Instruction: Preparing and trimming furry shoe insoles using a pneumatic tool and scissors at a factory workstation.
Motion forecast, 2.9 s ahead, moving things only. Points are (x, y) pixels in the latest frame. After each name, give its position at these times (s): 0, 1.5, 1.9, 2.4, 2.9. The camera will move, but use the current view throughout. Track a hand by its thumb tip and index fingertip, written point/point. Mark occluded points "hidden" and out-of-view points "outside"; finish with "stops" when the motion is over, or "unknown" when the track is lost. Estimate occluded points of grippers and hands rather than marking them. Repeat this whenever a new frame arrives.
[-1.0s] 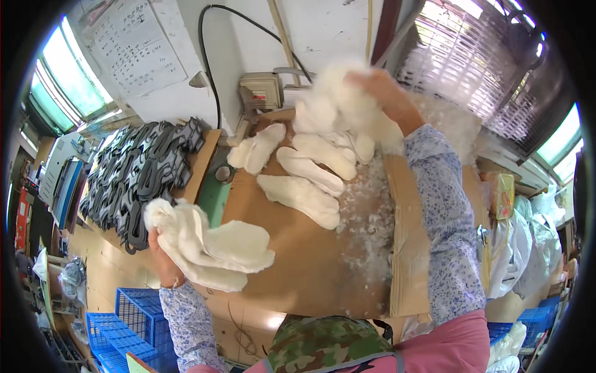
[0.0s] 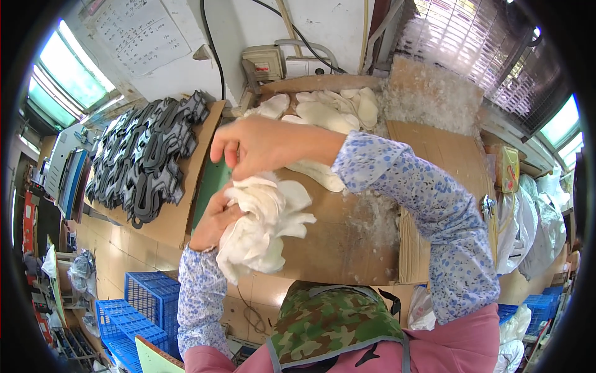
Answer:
bunch of white furry insoles: (261, 228) (281, 178) stops
white furry insole: hidden (315, 132) (316, 115) (280, 112) (264, 191)
left hand: (240, 206)/(244, 180) (292, 145)/(299, 130) (298, 141)/(295, 118) (244, 91)/(259, 82) (265, 200)/(263, 173)
right hand: (245, 173)/(228, 157) (338, 154)/(342, 142) (318, 111)/(316, 115) (326, 159)/(325, 153) (338, 162)/(338, 159)

